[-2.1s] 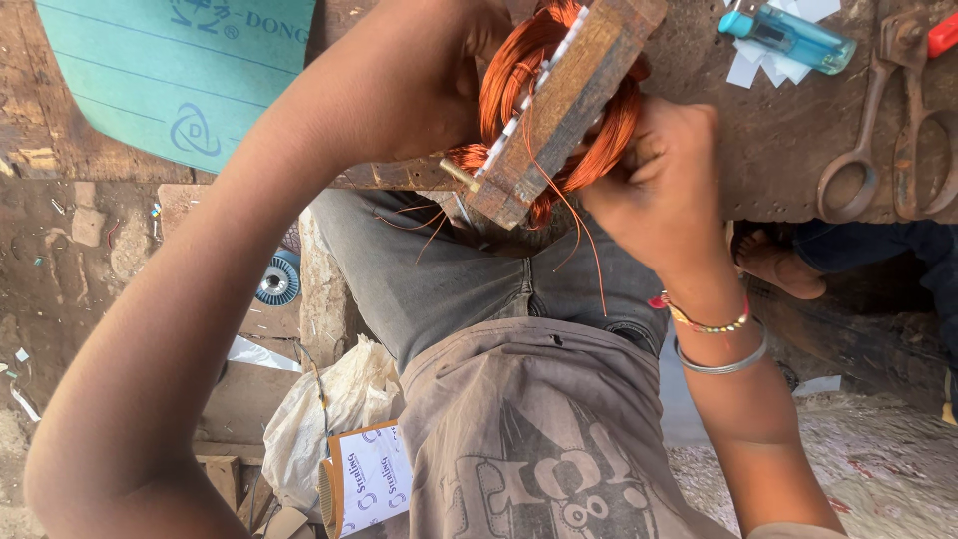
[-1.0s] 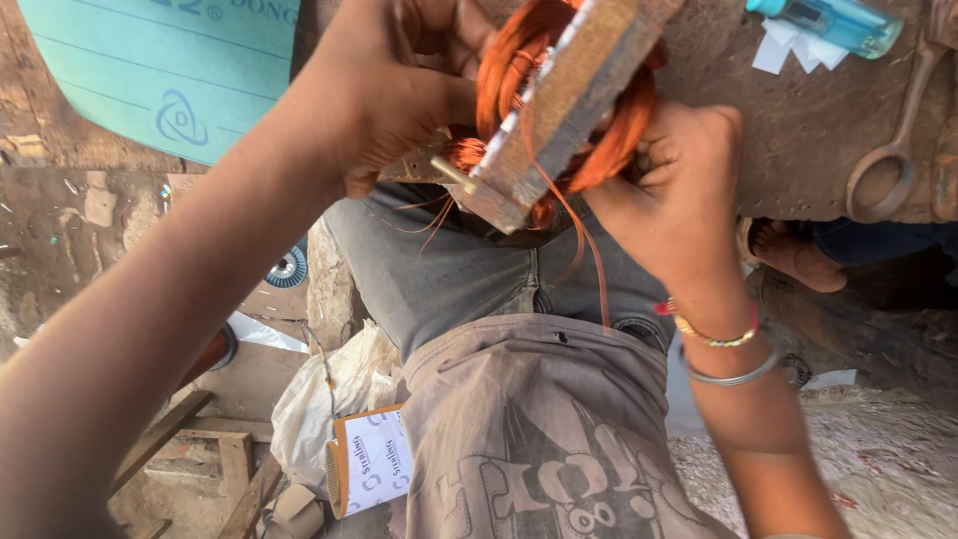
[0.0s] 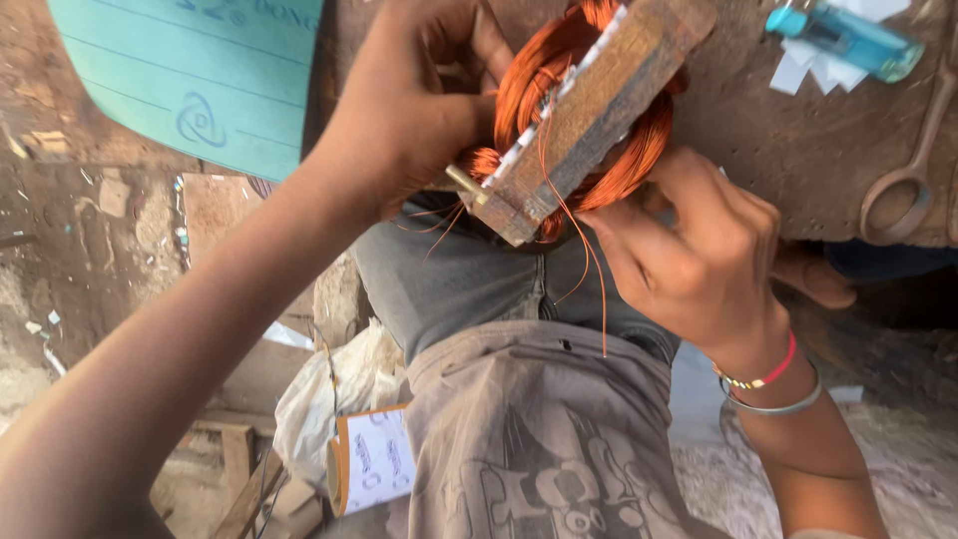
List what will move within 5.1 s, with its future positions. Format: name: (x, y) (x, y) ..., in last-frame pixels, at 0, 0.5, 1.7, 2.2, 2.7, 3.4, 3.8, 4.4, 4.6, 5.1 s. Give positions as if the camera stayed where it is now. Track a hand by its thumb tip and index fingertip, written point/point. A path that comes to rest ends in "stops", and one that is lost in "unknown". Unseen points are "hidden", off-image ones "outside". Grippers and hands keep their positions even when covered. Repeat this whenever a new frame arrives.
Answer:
left hand: (530, 113)/(508, 91) (531, 118)/(514, 91) (508, 127)/(542, 83) (508, 127)/(541, 49) (523, 107)/(517, 90) (550, 104)/(551, 72) (531, 107)/(541, 76) (496, 88)/(498, 72) (477, 39)/(448, 16) (583, 331)/(579, 302)
right hand: (599, 214)/(599, 205) (590, 182)/(594, 182) (583, 160)/(589, 152) (590, 158)/(629, 185) (570, 177)/(588, 151) (583, 193)/(594, 193) (584, 199)/(591, 195) (609, 239)/(622, 238) (617, 313)/(628, 307) (619, 308)/(623, 301)

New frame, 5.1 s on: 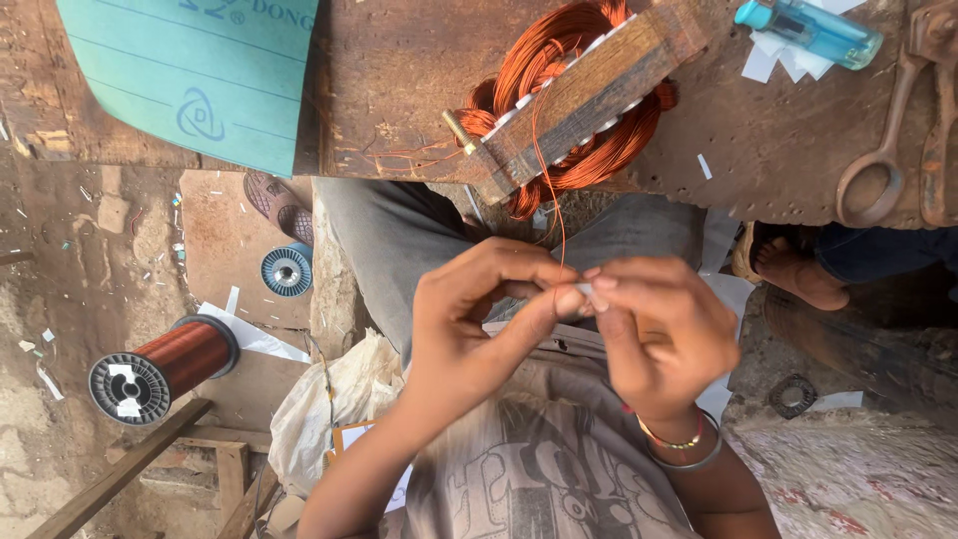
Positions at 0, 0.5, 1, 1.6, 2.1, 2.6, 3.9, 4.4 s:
motor stator with copper windings: (576, 105) (576, 105) (583, 99) (569, 90) (568, 96) (563, 81) (564, 84) (562, 90)
small white insulation paper piece: (590, 295) (597, 213) hidden hidden hidden hidden hidden hidden
left hand: (568, 306)/(563, 279) (418, 207)/(418, 211) (530, 76)/(511, 61) (518, 89)/(480, 65) (518, 95)/(480, 75) (516, 99)/(485, 61) (512, 95)/(483, 62) (518, 88)/(484, 67)
right hand: (603, 288)/(605, 280) (612, 232)/(617, 216) (564, 161)/(592, 172) (553, 165)/(577, 165) (544, 166)/(576, 151) (571, 153)/(588, 147) (566, 170)/(562, 159) (583, 173)/(570, 152)

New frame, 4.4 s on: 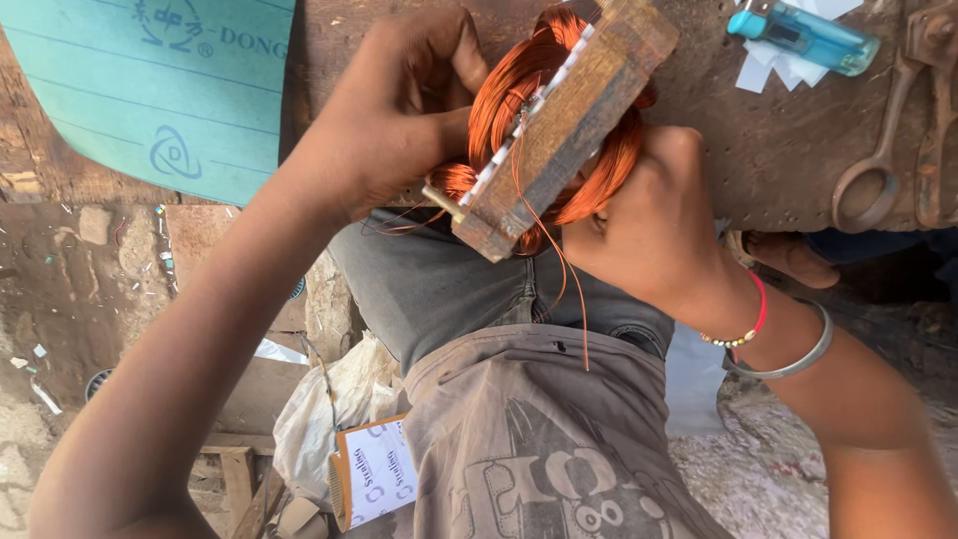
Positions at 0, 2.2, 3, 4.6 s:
motor stator with copper windings: (557, 129) (567, 148) (543, 111) (543, 109)
left hand: (511, 122)/(476, 104) (605, 137)/(565, 102) unknown
right hand: (580, 201)/(566, 183) (551, 219)/(552, 207) (573, 172)/(575, 175) (534, 208)/(544, 190)

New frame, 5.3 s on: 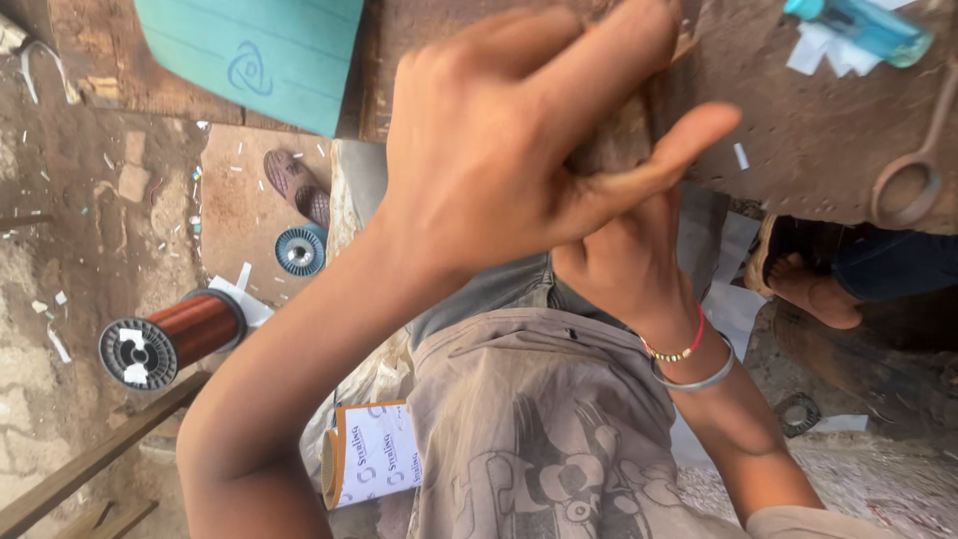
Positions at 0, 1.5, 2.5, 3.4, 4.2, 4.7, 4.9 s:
motor stator with copper windings: (617, 132) (601, 63) (585, 97) hidden hidden hidden hidden
left hand: (694, 127)/(638, 56) (675, 71)/(573, 28) (681, 80)/outside (798, 24)/outside (771, 36)/outside (760, 24)/outside (781, 10)/(700, 14)
right hand: (558, 196)/(555, 159) (582, 162)/(565, 171) (672, 42)/(623, 27) (580, 210)/(595, 216) (606, 201)/(598, 184) (613, 180)/(615, 167) (607, 190)/(605, 182)

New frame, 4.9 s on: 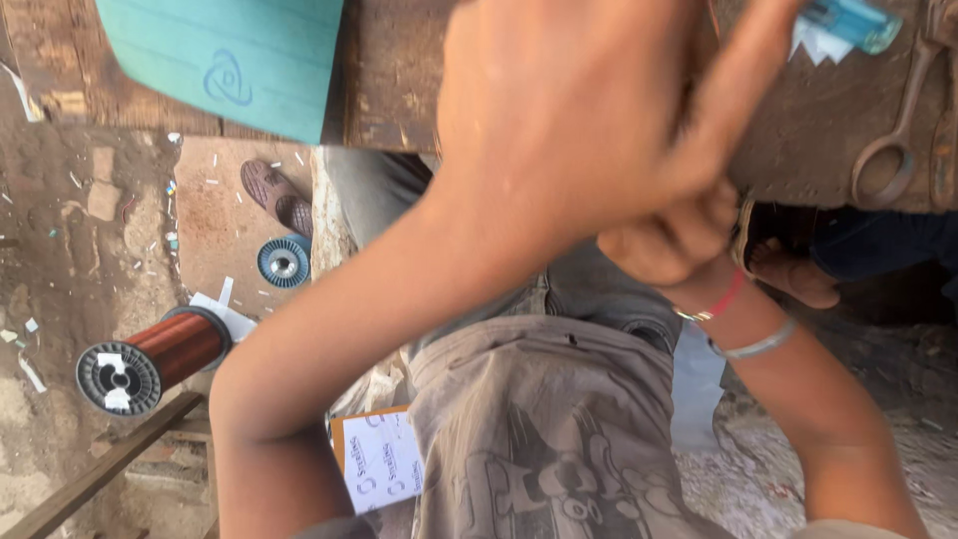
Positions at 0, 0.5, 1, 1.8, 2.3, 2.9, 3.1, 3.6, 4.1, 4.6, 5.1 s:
motor stator with copper windings: hidden hidden hidden (572, 101) (577, 88) (529, 172) (533, 98) (576, 98) (566, 49) (636, 8) outside
red-handled screwdriver: outside outside outside outside outside outside outside outside outside (629, 199) (614, 156)
left hand: (795, 6)/(710, 11) outside (807, 46)/(743, 27) (576, 226)/(539, 121) (577, 212)/(504, 125) (414, 77)/(485, 17) (535, 36)/(508, 30) (544, 31)/outside (491, 6)/outside outside outside
right hand: (609, 185)/(607, 177) (588, 190)/(586, 194) (576, 215)/(569, 207) (541, 212)/(568, 162) (565, 206)/(595, 158) outside/(585, 77) outside outside outside (611, 201)/(624, 154) (615, 164)/(593, 117)

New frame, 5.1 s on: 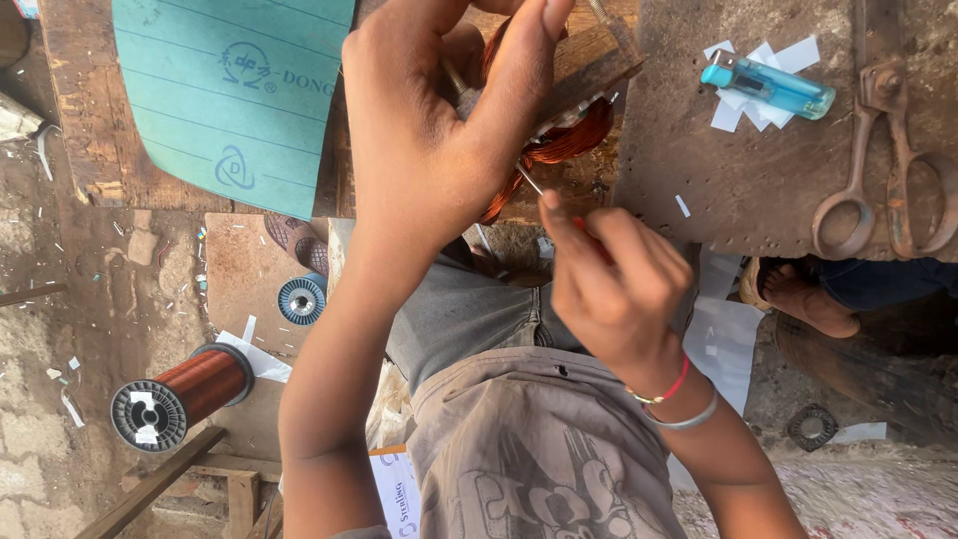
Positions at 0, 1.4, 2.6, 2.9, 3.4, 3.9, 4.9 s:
motor stator with copper windings: (551, 102) (472, 137) (535, 93) (545, 76) (521, 137) (531, 137) (501, 137)
red-handled screwdriver: (569, 219) (519, 232) (528, 197) (528, 180) (607, 329) (588, 265) (505, 212)
left hand: (543, 3)/(542, 21) (421, 80)/(456, 73) (543, 19)/(491, 9) (559, 11)/(492, 13) (601, 34)/outside (644, 9)/outside (579, 12)/outside
right hand: (574, 223)/(546, 187) (511, 226)/(509, 213) (554, 261)/(585, 292) (566, 191)/(580, 250) (700, 415)/(730, 419) (697, 309)/(709, 336) (541, 251)/(584, 294)

